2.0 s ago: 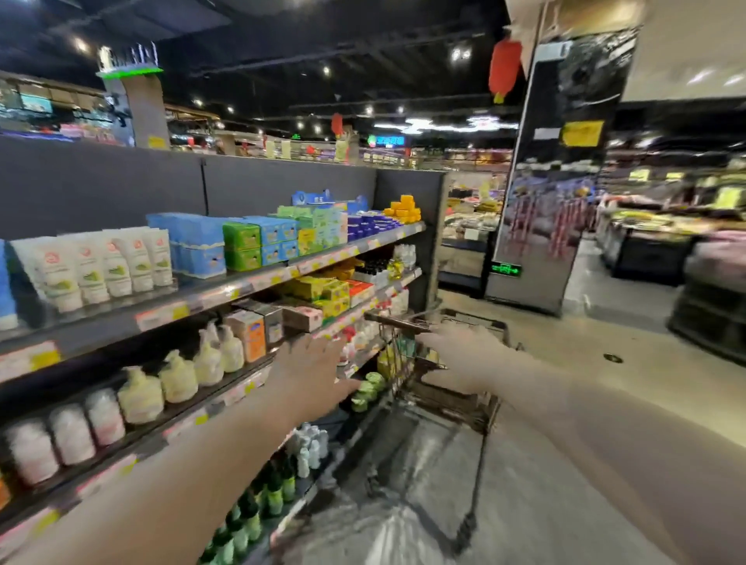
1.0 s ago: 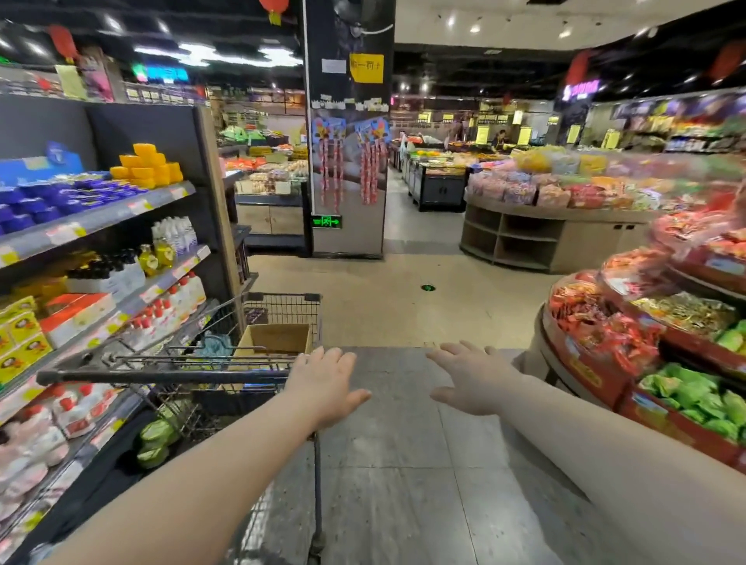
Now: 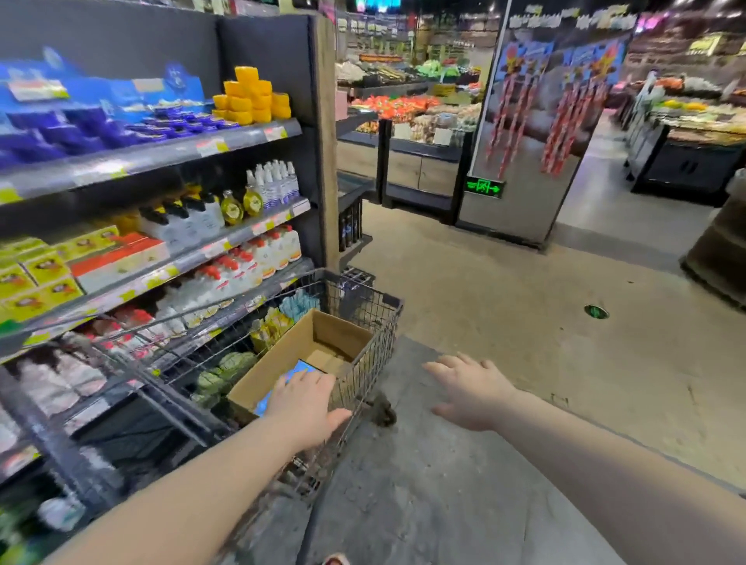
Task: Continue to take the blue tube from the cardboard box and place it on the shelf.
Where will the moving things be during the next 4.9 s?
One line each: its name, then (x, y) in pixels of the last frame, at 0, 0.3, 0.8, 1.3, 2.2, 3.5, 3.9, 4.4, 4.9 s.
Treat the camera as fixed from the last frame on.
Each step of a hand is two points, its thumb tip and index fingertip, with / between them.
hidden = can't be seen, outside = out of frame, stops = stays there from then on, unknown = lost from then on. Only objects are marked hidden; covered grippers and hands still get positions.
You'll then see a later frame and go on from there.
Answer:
light blue tube with white cap: (299, 380) (299, 380) (299, 380) (299, 380) (299, 382) (100, 332) outside hidden hidden
light blue tube with white cap: (303, 369) (303, 369) (303, 369) (303, 369) (309, 371) (122, 296) outside hidden hidden
left hand: (351, 406)/(333, 375) (324, 356)/(309, 343) (293, 340)/(274, 342) (303, 358)/(293, 366) (306, 383)/(298, 390) (122, 330)/(104, 347) outside unknown
right hand: (425, 400)/(420, 357) (389, 330)/(383, 305) (328, 311)/(321, 305) (319, 340)/(313, 340) (312, 377)/(310, 372) (126, 306)/(108, 296) outside unknown

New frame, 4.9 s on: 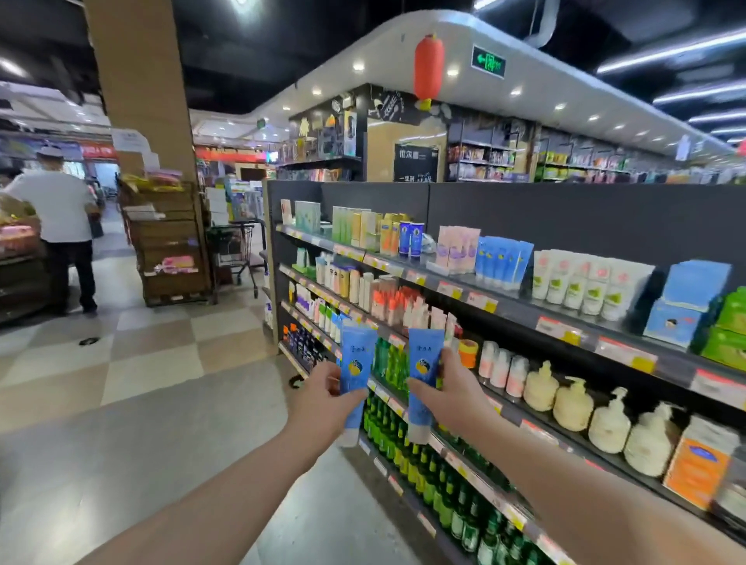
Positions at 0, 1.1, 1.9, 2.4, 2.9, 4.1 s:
light blue tube with white cap: (356, 377) (447, 277) (468, 250) (474, 253) (481, 253) (488, 261)
light blue tube with white cap: (422, 377) (498, 273) (502, 259) (495, 262) (497, 262) (487, 259)
left hand: (364, 388)/(350, 377) (449, 281)/(444, 273) (472, 252)/(467, 244) (476, 253)/(476, 246) (482, 255)/(482, 248) (477, 281)/(481, 285)
right hand: (406, 374)/(420, 364) (495, 271)/(502, 261) (499, 259)/(509, 256) (497, 262)/(501, 257) (503, 255)/(517, 249) (490, 245)/(497, 245)

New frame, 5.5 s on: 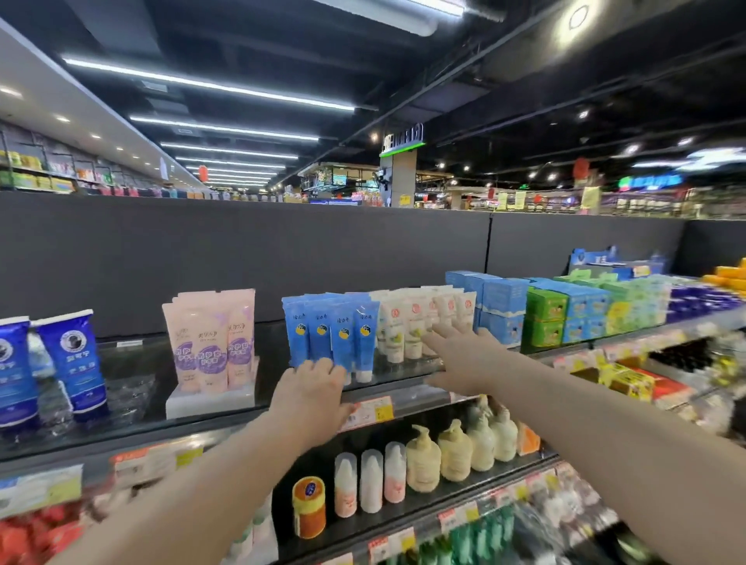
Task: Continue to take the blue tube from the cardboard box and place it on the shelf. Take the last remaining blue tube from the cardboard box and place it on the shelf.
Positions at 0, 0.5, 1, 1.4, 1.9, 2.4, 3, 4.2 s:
left hand: (359, 400)/(345, 372) (592, 538)/(543, 461) unknown
right hand: (424, 375)/(419, 330) (719, 550)/(691, 458) unknown

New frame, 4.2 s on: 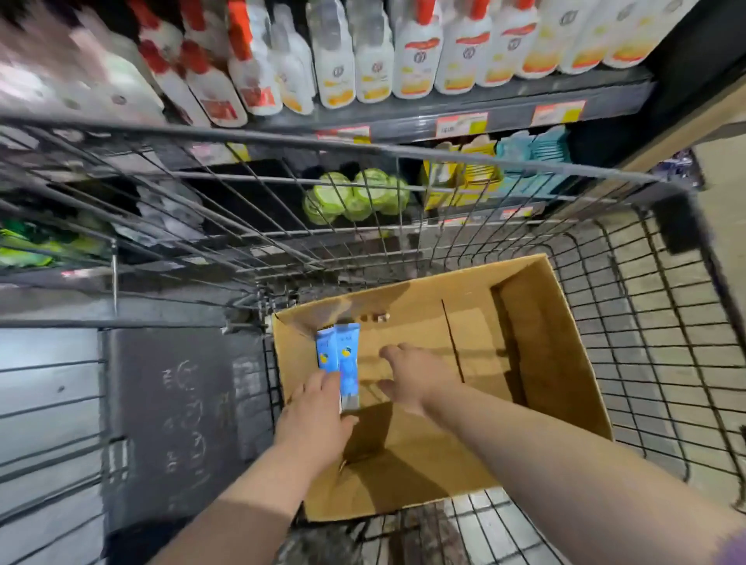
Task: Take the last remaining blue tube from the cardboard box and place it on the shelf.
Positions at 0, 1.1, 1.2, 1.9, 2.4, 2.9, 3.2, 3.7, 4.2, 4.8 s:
light blue tube with white cap: (328, 356) (345, 368) (349, 370) (263, 340) hidden hidden hidden hidden hidden hidden
light blue tube with white cap: (349, 362) (375, 365) (379, 365) (346, 313) hidden hidden hidden hidden hidden hidden
left hand: (356, 410)/(338, 369) (357, 383)/(340, 377) (357, 385)/(343, 377) (295, 364)/(251, 346) unknown
right hand: (378, 380)/(384, 351) (374, 382)/(383, 366) (378, 382)/(385, 367) (339, 343)/(346, 308) unknown

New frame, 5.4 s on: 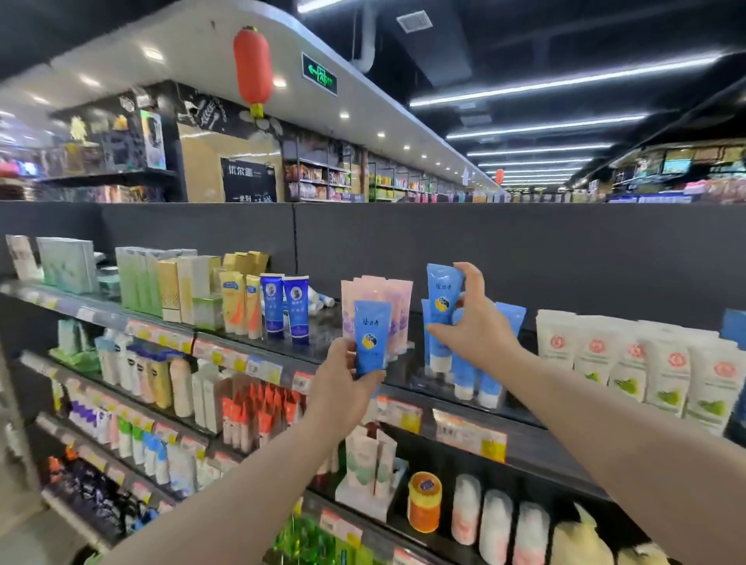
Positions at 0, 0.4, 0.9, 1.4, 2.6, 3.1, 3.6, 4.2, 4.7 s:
light blue tube with white cap: (371, 347) (393, 335) (402, 326) (406, 325) (423, 326) (421, 334) (423, 340) (419, 354) (419, 354)
light blue tube with white cap: (442, 315) (436, 309) (440, 310) (438, 333) (440, 347) stops
left hand: (384, 369)/(368, 344) (404, 349)/(395, 330) (411, 338)/(403, 320) (413, 336)/(407, 318) (433, 348)/(422, 328) (420, 373)/(410, 367) (418, 376)/(407, 377) (445, 316)/(449, 285) (452, 315)/(454, 302)
right hand: (432, 323)/(453, 265) (429, 303)/(445, 280) (433, 303)/(445, 293) (432, 323)/(441, 306) (418, 298)/(422, 297) (420, 304)/(424, 303) (423, 309)/(426, 308) (483, 328)/(492, 308) (497, 328)/(498, 313)

